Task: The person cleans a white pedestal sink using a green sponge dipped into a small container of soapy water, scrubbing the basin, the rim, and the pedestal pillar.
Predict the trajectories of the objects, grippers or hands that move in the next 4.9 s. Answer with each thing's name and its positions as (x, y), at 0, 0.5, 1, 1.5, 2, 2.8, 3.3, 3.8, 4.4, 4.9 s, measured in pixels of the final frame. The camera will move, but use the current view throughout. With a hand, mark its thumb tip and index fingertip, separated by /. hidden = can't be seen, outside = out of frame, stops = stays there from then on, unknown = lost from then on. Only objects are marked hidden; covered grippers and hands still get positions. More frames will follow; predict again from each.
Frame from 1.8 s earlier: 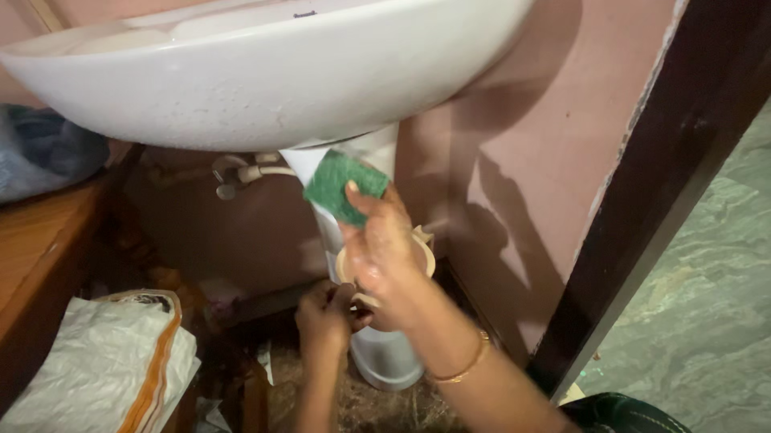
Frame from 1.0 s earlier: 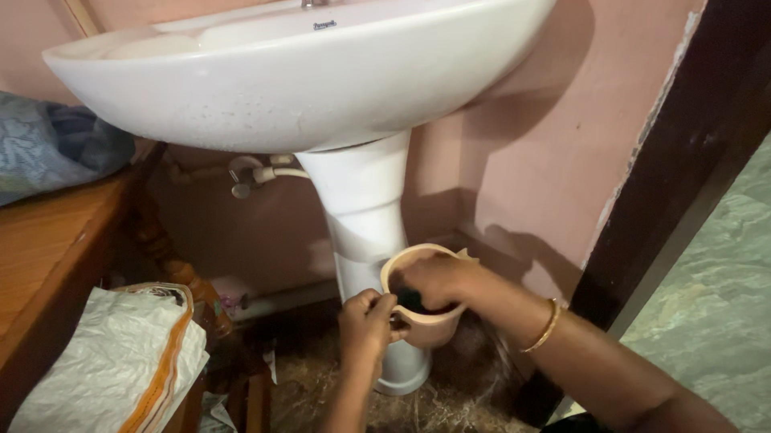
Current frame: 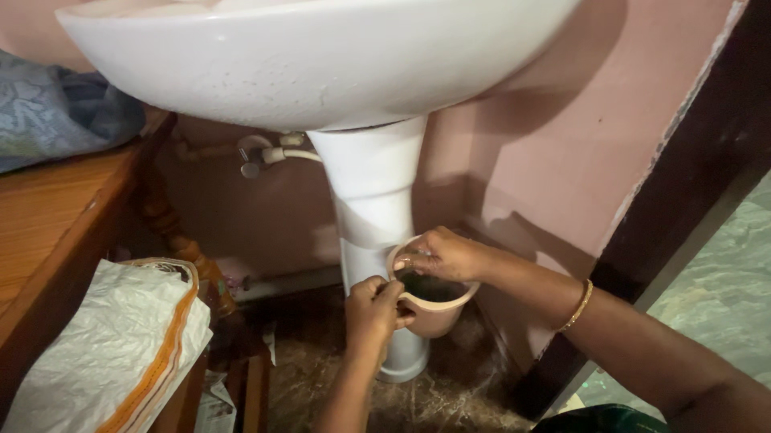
green scouring sponge: (416, 277) (417, 282) (417, 279) (420, 264) (434, 247) (570, 18) (497, 67) (576, 27) (528, 67) (474, 112)
peach plastic mug: (432, 290) (430, 288) (432, 285) (432, 286) (433, 278) (441, 275) (441, 279) (446, 281) (436, 278) (434, 280)
right hand: (403, 261)/(400, 262) (396, 271)/(408, 274) (416, 272)/(413, 272) (405, 277)/(404, 269) (425, 250)/(424, 244) (592, 13)/outside (501, 90)/(533, 53) (603, 35)/(618, 14) (528, 86)/(488, 73) (495, 107)/(491, 84)

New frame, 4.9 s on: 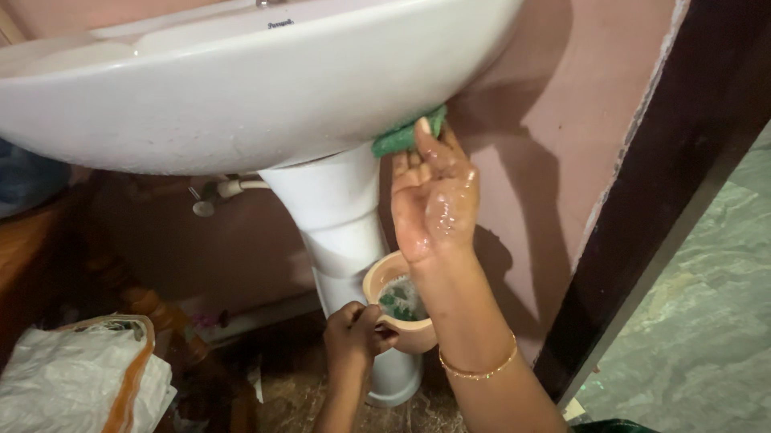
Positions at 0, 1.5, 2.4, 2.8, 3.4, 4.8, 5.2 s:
green scouring sponge: (408, 132) (415, 127) (402, 130) (336, 182) (448, 97) (311, 55) (214, 110)
peach plastic mug: (402, 301) (397, 301) (371, 303) (374, 305) (373, 304) (369, 305) (358, 305)
left hand: (376, 307)/(381, 318) (366, 307)/(372, 315) (341, 307)/(350, 318) (342, 310)/(348, 322) (335, 311)/(344, 321) (338, 308)/(346, 320) (328, 309)/(336, 317)
right hand: (426, 127)/(424, 100) (412, 157)/(438, 129) (394, 147)/(430, 106) (337, 211)/(351, 158) (445, 96)/(478, 93) (318, 96)/(281, 37) (256, 148)/(166, 128)

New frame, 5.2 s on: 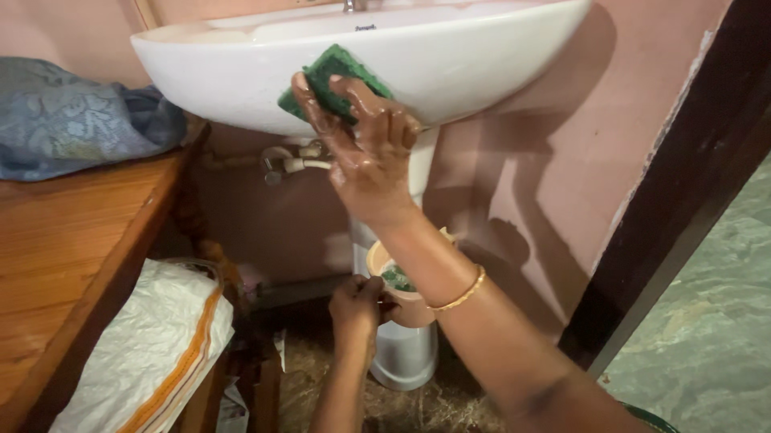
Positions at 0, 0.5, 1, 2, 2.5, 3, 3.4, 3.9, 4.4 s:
green scouring sponge: (334, 89) (465, 94) (497, 109) (421, 118) (385, 175) (483, 135) (441, 139) (329, 171) (434, 139)
left hand: (377, 279)/(383, 288) (378, 280)/(383, 286) (377, 280)/(385, 288) (373, 280)/(380, 286) (368, 279)/(375, 282) (369, 279)/(375, 285) (365, 277)/(371, 280) stops
right hand: (352, 126)/(306, 96) (451, 123)/(445, 97) (459, 115)/(511, 104) (411, 140)/(416, 109) (400, 191)/(396, 170) (476, 147)/(486, 149) (427, 151)/(436, 145) (345, 201)/(343, 179) (425, 144)/(437, 134)

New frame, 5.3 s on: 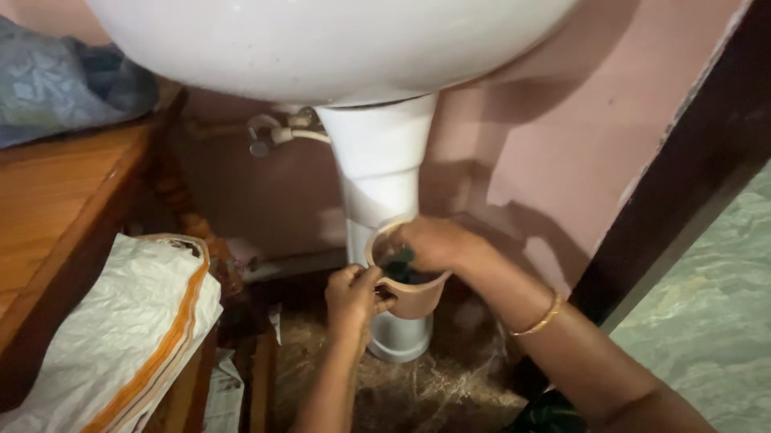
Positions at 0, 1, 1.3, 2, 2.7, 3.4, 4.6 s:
green scouring sponge: (399, 261) (420, 246) (425, 242) (431, 239) (436, 250) hidden (442, 232)
peach plastic mug: (408, 269) (424, 280) (430, 278) (439, 282) (444, 285) stops
left hand: (377, 268)/(382, 274) (396, 279)/(398, 290) (400, 276)/(404, 284) (412, 279)/(416, 287) (417, 279)/(421, 289) stops
right hand: (414, 261)/(390, 250) (422, 253)/(404, 239) (408, 258)/(403, 250) (408, 241)/(418, 254) (418, 235)/(428, 264) (433, 260)/(430, 262) (426, 245)/(420, 235)

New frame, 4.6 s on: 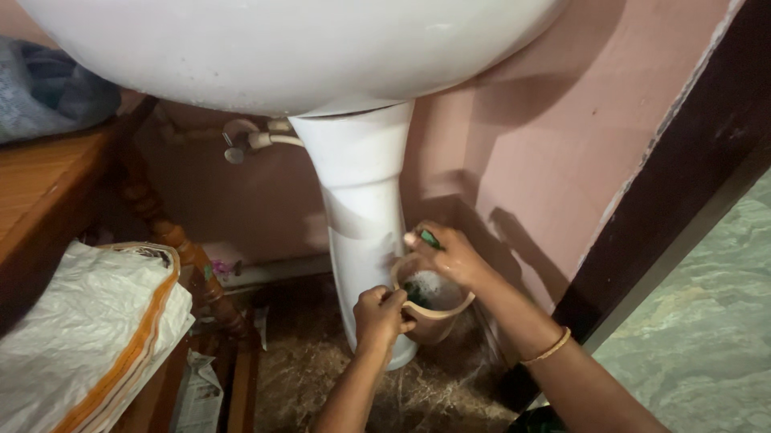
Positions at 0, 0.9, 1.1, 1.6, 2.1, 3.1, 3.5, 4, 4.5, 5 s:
green scouring sponge: (429, 239) (425, 255) (421, 263) (558, 119) outside outside (581, 10) (425, 71) (551, 44) (500, 72)
peach plastic mug: (431, 297) (433, 292) (434, 294) (414, 266) (401, 250) (407, 250) (408, 246) (393, 254) (400, 250) (400, 249)
left hand: (403, 291)/(407, 303) (406, 288)/(409, 296) (403, 287)/(406, 295) (376, 264)/(382, 273) (359, 252)/(367, 257) (369, 253)/(374, 261) (368, 251)/(375, 257) (356, 255)/(364, 261) stops
right hand: (411, 253)/(406, 243) (406, 259)/(415, 254) (421, 266)/(413, 230) (553, 125)/(557, 112) (480, 49)/(541, 7) outside (569, 4)/outside (437, 97)/(503, 60) (533, 47)/(577, 35) (569, 30)/(540, 37)

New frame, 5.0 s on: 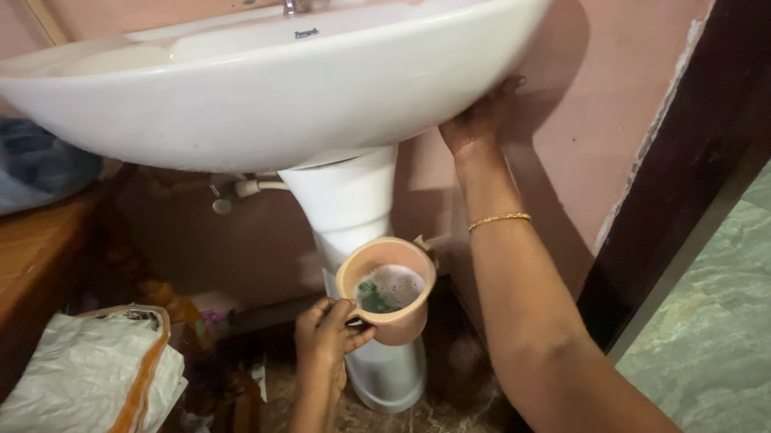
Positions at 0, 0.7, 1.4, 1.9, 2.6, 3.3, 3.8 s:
green scouring sponge: (467, 109) (415, 141) (359, 141) (366, 186) (407, 121) (430, 155) (305, 240)
peach plastic mug: (387, 289) (377, 289) (376, 278) (350, 286) (350, 289) (353, 295) (362, 311)
left hand: (348, 299)/(354, 303) (343, 299)/(348, 304) (328, 296)/(336, 305) (320, 295)/(328, 302) (315, 297)/(323, 302) (318, 301)/(325, 306) (323, 318)/(330, 318)
right hand: (529, 63)/(502, 68) (485, 116)/(438, 95) (267, 156)/(402, 136) (347, 189)/(382, 161) (379, 165)/(386, 130) (411, 174)/(423, 152) (311, 237)/(319, 224)

